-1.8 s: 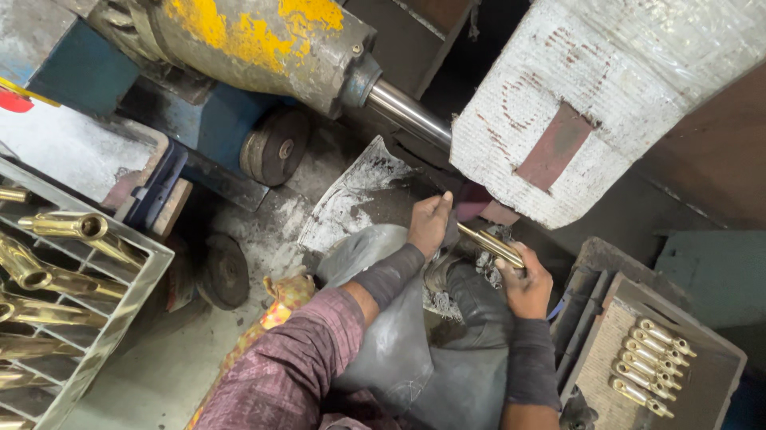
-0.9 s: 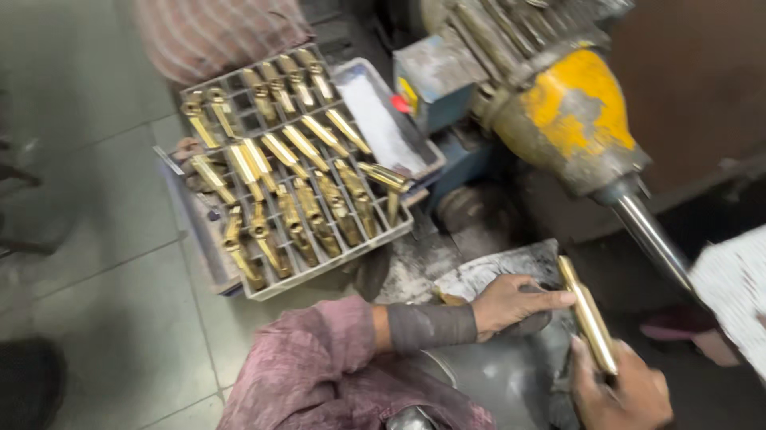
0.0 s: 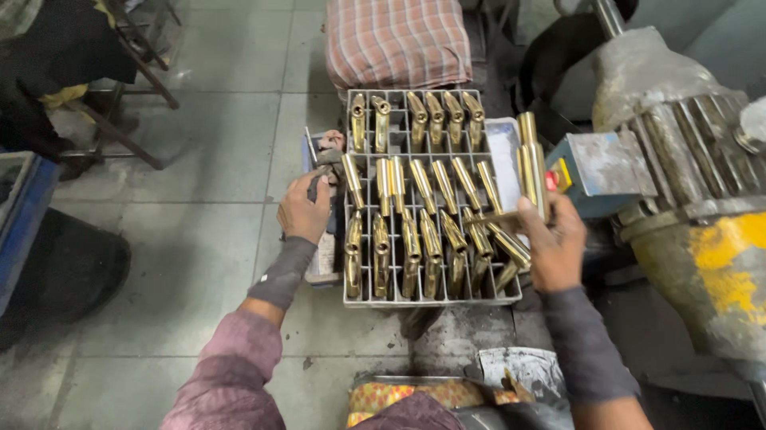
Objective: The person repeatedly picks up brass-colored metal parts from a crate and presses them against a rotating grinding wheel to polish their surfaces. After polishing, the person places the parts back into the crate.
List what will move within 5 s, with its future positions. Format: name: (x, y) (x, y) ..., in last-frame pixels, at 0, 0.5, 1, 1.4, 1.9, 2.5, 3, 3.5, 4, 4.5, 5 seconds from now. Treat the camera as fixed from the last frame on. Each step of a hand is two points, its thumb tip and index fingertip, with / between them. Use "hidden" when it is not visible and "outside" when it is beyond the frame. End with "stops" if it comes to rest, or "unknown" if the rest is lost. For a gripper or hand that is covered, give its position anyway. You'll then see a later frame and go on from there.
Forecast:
angled brass faucet part: (531, 173) (436, 105) (402, 107) (399, 108) (397, 115) (397, 115) (397, 115) hidden hidden hidden hidden
angled brass faucet part: (416, 117) (416, 117) (416, 117) (416, 117) (416, 109) (435, 84) (633, 258) outside outside outside outside
small dark grey pad: (317, 186) (316, 204) (320, 202) (323, 201) (321, 201) (323, 200) (305, 197) outside outside outside outside
left hand: (324, 181)/(319, 175) (323, 200)/(317, 191) (329, 198)/(324, 191) (331, 197)/(325, 191) (330, 196)/(323, 192) (332, 195)/(324, 193) (316, 185)/(311, 184) outside/(546, 414) outside outside outside
right hand: (523, 202)/(527, 205) (429, 132)/(439, 133) (396, 123)/(415, 122) (393, 120)/(409, 117) (411, 122)/(422, 107) (433, 77)/(446, 73) (621, 263)/(627, 245) outside outside outside outside

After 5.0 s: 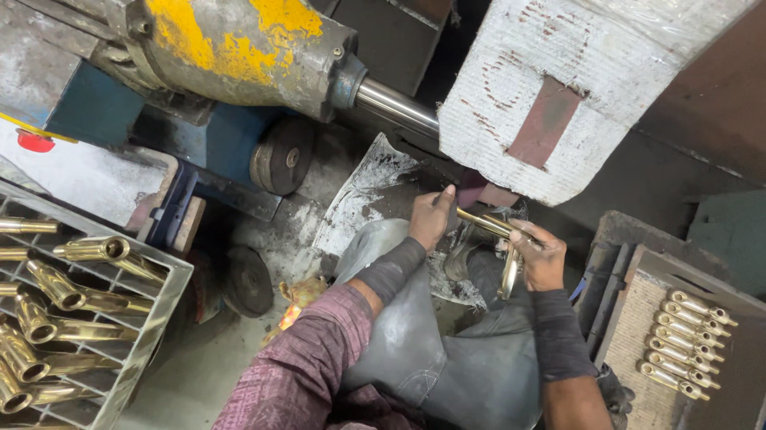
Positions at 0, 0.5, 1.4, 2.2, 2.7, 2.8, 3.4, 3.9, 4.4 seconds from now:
angled brass faucet part: (491, 228) (516, 235) (497, 226) (498, 227) (503, 231) (510, 232) (498, 220) (497, 228) (495, 228)
right hand: (512, 236)/(513, 223) (526, 248)/(524, 222) (506, 239)/(517, 220) (528, 216)/(511, 235) (528, 253)/(522, 223) (521, 247)/(522, 220) (513, 224)/(517, 213) (505, 241)/(515, 223) (519, 228)/(508, 220)

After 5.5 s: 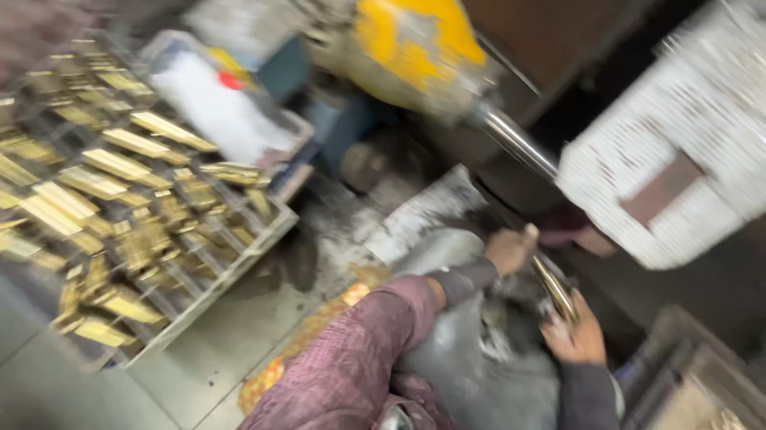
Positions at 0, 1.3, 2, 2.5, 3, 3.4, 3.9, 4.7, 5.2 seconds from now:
angled brass faucet part: (554, 288) (52, 77) (44, 93) (59, 98) (59, 98) (59, 98) (59, 98) hidden hidden
angled brass faucet part: hidden (84, 77) (84, 77) (84, 77) (79, 71) (29, 12) (376, 153) (545, 304) (563, 280)
small dark grey pad: (525, 247) outside (10, 295) (9, 294) (16, 294) (1, 289) outside (506, 272) (524, 257)
left hand: (545, 219)/(531, 252) outside (5, 276)/(13, 293) (1, 277)/(11, 294) (8, 274)/(20, 293) outside/(3, 293) outside (521, 250)/(522, 266) (533, 226)/(535, 256)
right hand: (559, 304)/(559, 287) (59, 86)/(7, 86) (44, 101)/(26, 103) (66, 118)/(18, 97) (57, 103)/(53, 75) outside (363, 167)/(361, 147) (552, 334)/(573, 322) (578, 300)/(594, 286)

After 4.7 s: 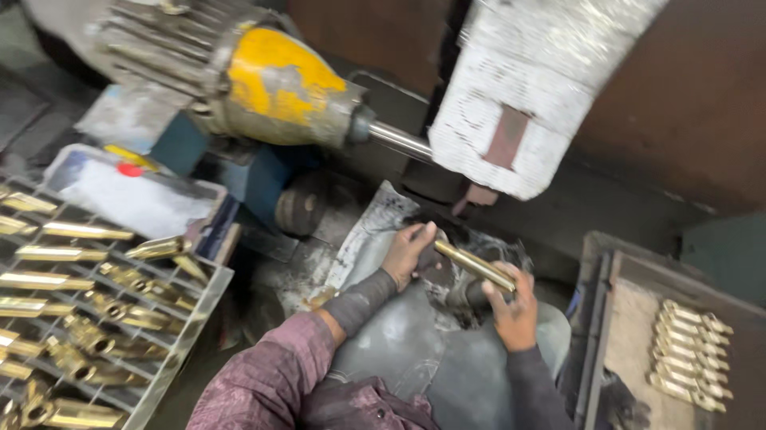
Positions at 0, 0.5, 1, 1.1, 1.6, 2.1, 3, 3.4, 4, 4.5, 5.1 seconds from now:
angled brass faucet part: (476, 265) (488, 241) (492, 239) (492, 242) (504, 244) (494, 239) stops
small dark grey pad: (429, 247) (448, 233) (447, 228) stops
left hand: (431, 224)/(441, 238) (443, 204)/(456, 229) (451, 204)/(455, 223) stops
right hand: (485, 285)/(497, 268) (500, 251)/(508, 234) (503, 246)/(507, 233) (505, 244)/(504, 234) (512, 251)/(510, 230) (512, 239)/(522, 226) (503, 247)/(511, 233) (514, 234)/(509, 247) (518, 259)/(513, 228) (512, 237)/(514, 223) (504, 247)/(510, 229)

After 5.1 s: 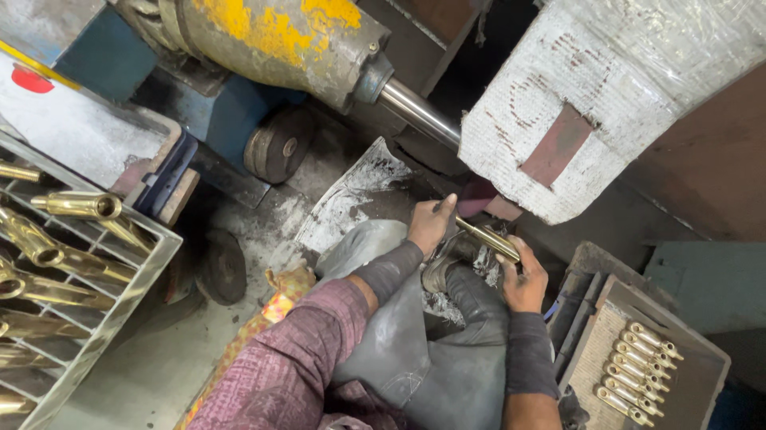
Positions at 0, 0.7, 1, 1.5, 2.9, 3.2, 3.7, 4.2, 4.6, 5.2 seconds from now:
angled brass faucet part: (490, 240) (491, 242) (495, 245) (497, 242) (482, 250) (486, 297) (488, 315) (481, 306) (477, 285) (495, 250)
small dark grey pad: (449, 221) (450, 226) (450, 223) (449, 224) (442, 228) (456, 245) (473, 262) (459, 262) (437, 248) (449, 235)
left hand: (457, 193)/(452, 216) (457, 197)/(455, 217) (459, 194)/(451, 217) (455, 196)/(450, 221) (447, 193)/(451, 222) (467, 213)/(474, 241) (496, 234)/(492, 261) (479, 238)/(476, 260) (446, 221)/(450, 243) (452, 199)/(458, 229)
right hand: (501, 256)/(513, 238) (514, 247)/(507, 236) (524, 256)/(507, 239) (511, 248)/(512, 239) (504, 257)/(493, 274) (476, 327)/(491, 323) (494, 352)/(470, 352) (495, 337)/(474, 330) (506, 323)/(498, 299) (506, 277)/(516, 260)

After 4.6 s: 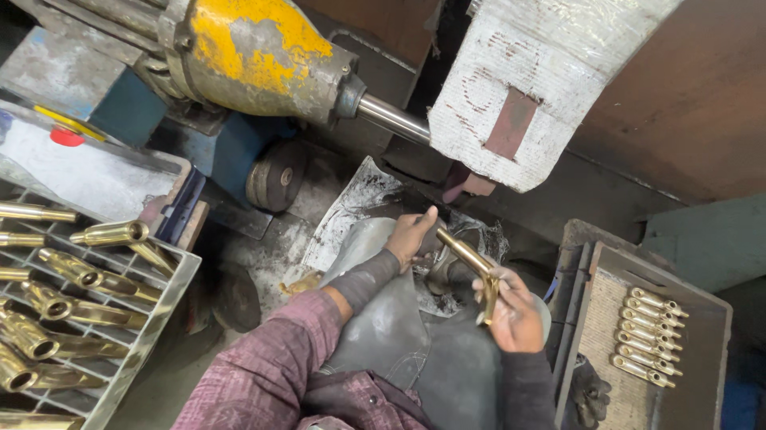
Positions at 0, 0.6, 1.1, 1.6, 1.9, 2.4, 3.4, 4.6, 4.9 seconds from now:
angled brass faucet part: (472, 260) (484, 230) (477, 227) (482, 230) (478, 230) (479, 230) (489, 229) (465, 285) (454, 285)
small dark grey pad: (431, 235) (441, 224) (440, 222) (441, 221) (439, 222) (441, 223) (440, 222) (437, 242) (425, 237)
left hand: (435, 209)/(442, 229) (438, 191)/(448, 218) (436, 189)/(441, 215) (437, 190)/(443, 216) (436, 191)/(443, 216) (437, 194)/(443, 216) (435, 191)/(441, 215) (443, 208)/(447, 236) (433, 203)/(436, 234)
right hand: (503, 288)/(493, 270) (499, 253)/(504, 235) (490, 242)/(497, 227) (495, 236)/(509, 221) (501, 230)/(504, 222) (486, 243)/(495, 226) (499, 238)/(498, 223) (490, 299)/(461, 299) (478, 301)/(450, 298)

